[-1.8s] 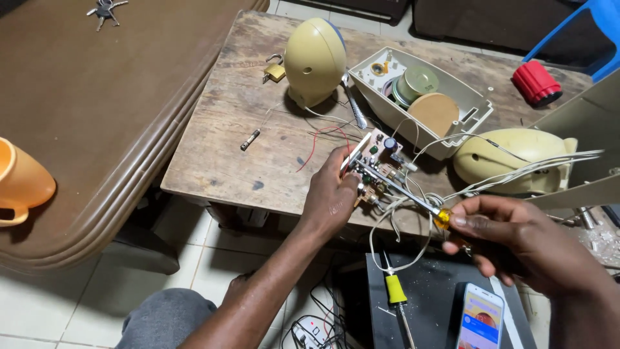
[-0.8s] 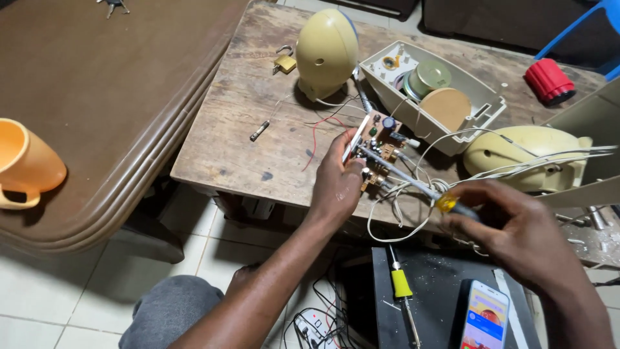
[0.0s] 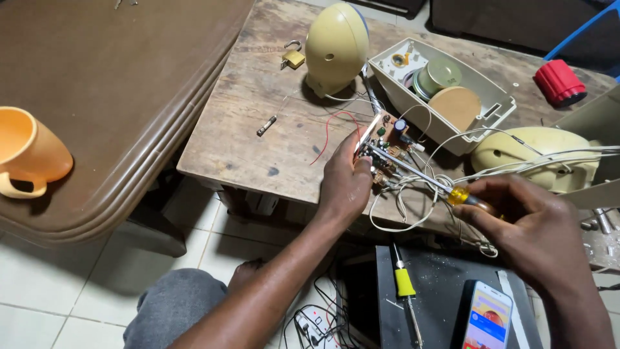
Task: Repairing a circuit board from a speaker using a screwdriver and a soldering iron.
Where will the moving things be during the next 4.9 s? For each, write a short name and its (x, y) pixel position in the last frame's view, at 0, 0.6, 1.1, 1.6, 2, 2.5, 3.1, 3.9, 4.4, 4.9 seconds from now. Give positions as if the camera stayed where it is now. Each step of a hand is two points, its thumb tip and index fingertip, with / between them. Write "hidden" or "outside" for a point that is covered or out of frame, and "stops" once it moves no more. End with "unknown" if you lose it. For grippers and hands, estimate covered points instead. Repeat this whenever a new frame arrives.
yellow and black screwdriver: (456, 196) (455, 197) (445, 205) (438, 212) (469, 214) stops
circuit board with wires: (386, 151) (386, 152) (386, 152) (388, 156) (392, 161) stops
left hand: (366, 157)/(364, 126) (366, 159)/(361, 128) (367, 157)/(358, 126) (365, 158)/(376, 128) (373, 163)/(377, 132) (375, 166)/(383, 141) stops
right hand: (458, 216)/(466, 194) (460, 212)/(463, 199) (453, 219)/(453, 208) (446, 222)/(436, 218) (472, 237)/(471, 219) (470, 237)/(465, 215) (470, 232)/(465, 218) (471, 228)/(464, 220) (472, 222)/(465, 218) (475, 220)/(468, 218)

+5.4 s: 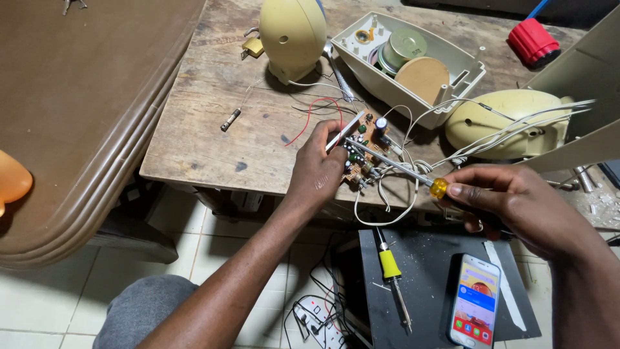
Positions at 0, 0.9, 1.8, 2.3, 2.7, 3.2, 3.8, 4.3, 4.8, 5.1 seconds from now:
yellow and black screwdriver: (438, 188) (428, 197) (460, 199) (442, 150) (438, 143) (436, 135) (435, 136) (433, 134) (428, 132) (425, 133)
circuit board with wires: (361, 148) (360, 154) (362, 146) (399, 156) (399, 160) (393, 149) (390, 151) (386, 153) (382, 155) (381, 155)
left hand: (339, 151)/(349, 131) (339, 154)/(340, 121) (339, 152)/(338, 121) (404, 182)/(380, 128) (394, 172)/(393, 136) (387, 173)/(374, 116) (386, 175)/(383, 121) (374, 142)/(372, 125) (371, 150)/(365, 143) (361, 145)/(366, 142)
right hand: (449, 192)/(439, 193) (434, 215)/(439, 201) (468, 219)/(464, 195) (412, 159)/(423, 160) (406, 163)/(420, 163) (396, 154)/(418, 156) stops

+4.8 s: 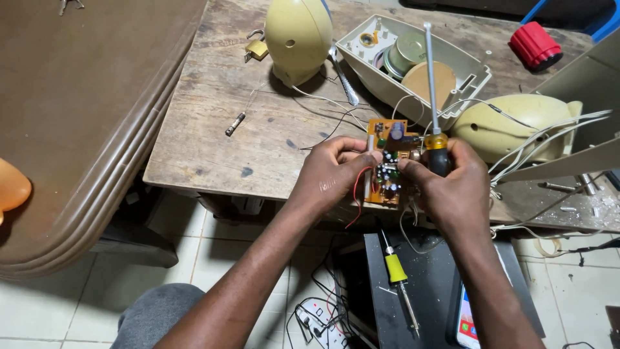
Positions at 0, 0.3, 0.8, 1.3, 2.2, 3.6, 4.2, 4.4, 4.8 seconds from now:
yellow and black screwdriver: (436, 141) (433, 141) (432, 141) (432, 142) (423, 145) (517, 137) (495, 138) (486, 139) (487, 139)
circuit board with wires: (389, 163) (388, 163) (389, 163) (390, 165) (383, 167) (370, 164) stops
left hand: (379, 159)/(372, 151) (369, 153)/(373, 149) (368, 156)/(371, 149) (376, 153)/(367, 148) (379, 158)/(366, 154) (366, 167)/(350, 147) (367, 170)/(365, 147) stops
right hand: (399, 162)/(424, 161) (404, 160)/(424, 160) (408, 161)/(424, 159) (405, 162)/(421, 160) (392, 166)/(407, 161) (576, 104)/(560, 111) (544, 105)/(537, 115) (533, 109)/(529, 112) (531, 108)/(528, 113)

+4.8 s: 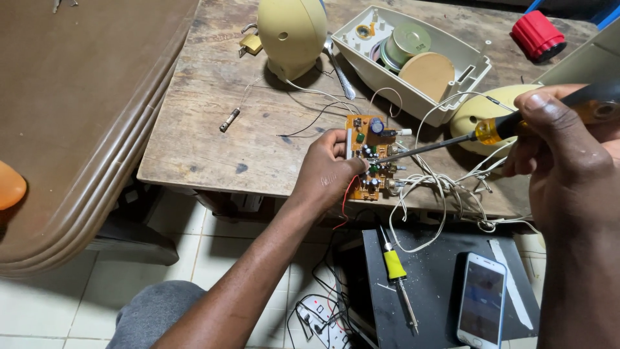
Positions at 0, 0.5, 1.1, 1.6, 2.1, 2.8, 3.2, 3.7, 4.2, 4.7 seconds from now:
yellow and black screwdriver: (486, 132) (485, 132) (481, 133) (464, 132) (464, 132) (475, 130) (479, 130) (477, 145) (455, 159) (456, 158)
left hand: (365, 162)/(362, 140) (365, 162)/(363, 139) (366, 163)/(365, 140) (364, 161)/(365, 142) (365, 160)/(365, 144) (364, 164)/(365, 141) (365, 162)/(364, 141) (362, 160)/(363, 138) (359, 153)/(349, 141) (357, 155)/(352, 141)
right hand: (532, 98)/(530, 104) (531, 97)/(529, 104) (520, 102)/(528, 107) (440, 116)/(450, 117) (447, 111)/(457, 125) (462, 107)/(474, 123) (468, 110)/(487, 117) (441, 129)/(461, 139) (432, 164)/(433, 156) (431, 156)/(439, 156)

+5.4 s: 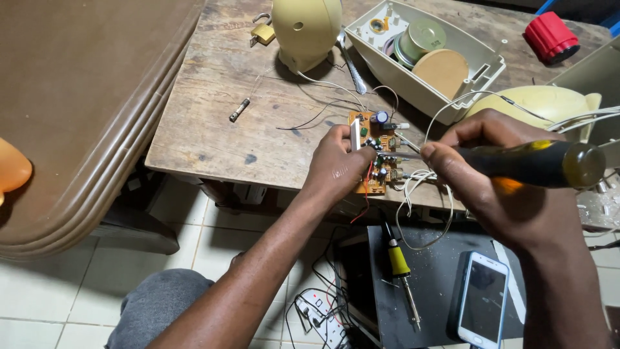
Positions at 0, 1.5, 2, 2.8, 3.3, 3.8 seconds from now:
yellow and black screwdriver: (460, 158) (497, 151) (511, 147) (552, 150) (547, 158) (333, 194)
circuit board with wires: (374, 152) (382, 149) (387, 153) (384, 157) stops
left hand: (370, 152)/(365, 137) (375, 167)/(372, 126) (378, 157)/(378, 133) (378, 154)/(381, 139) (376, 144)/(376, 141) (376, 143)/(367, 143)
right hand: (426, 147)/(442, 162) (468, 129)/(479, 146) (488, 121)/(501, 145) (548, 112)/(553, 128) (557, 113)/(547, 114) (306, 238)/(288, 210)

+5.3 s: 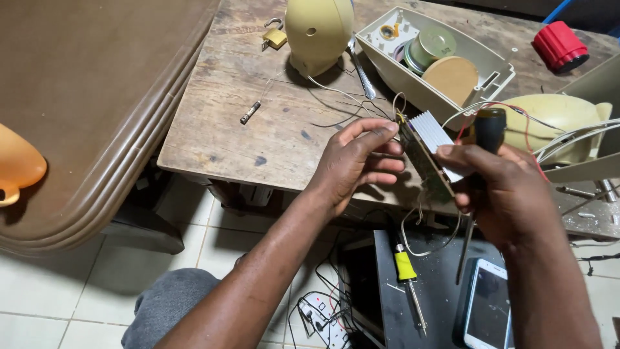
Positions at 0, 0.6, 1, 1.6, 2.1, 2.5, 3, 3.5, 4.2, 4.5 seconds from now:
yellow and black screwdriver: (479, 189) (492, 195) (485, 195) (501, 174) (501, 165) (517, 151) (533, 149) (492, 172) (453, 178) (451, 181)
circuit board with wires: (426, 157) (446, 174) (441, 178) (443, 169) (439, 172) (449, 164) stops
cream egg-shaped speaker with blue face: (319, 29) (319, 29) (319, 29) (319, 29) (319, 29) (314, 8) (337, 89) (407, 112) (385, 141) (388, 139)
left hand: (396, 129)/(394, 126) (394, 130)/(392, 137) (392, 136)/(391, 144) (397, 153)/(388, 145) (368, 114)/(368, 115) (334, 38)/outside (316, 84)/(318, 72) (370, 94)/(392, 83) (351, 65)/(402, 96) (355, 60)/(393, 91)
right hand: (441, 154)/(455, 152) (473, 153)/(468, 159) (463, 159)/(463, 167) (476, 140)/(476, 136) (474, 147)/(491, 142) (486, 136)/(497, 138) (506, 128)/(509, 141) (461, 126)/(459, 122) (401, 169)/(422, 127) (397, 164)/(427, 122)

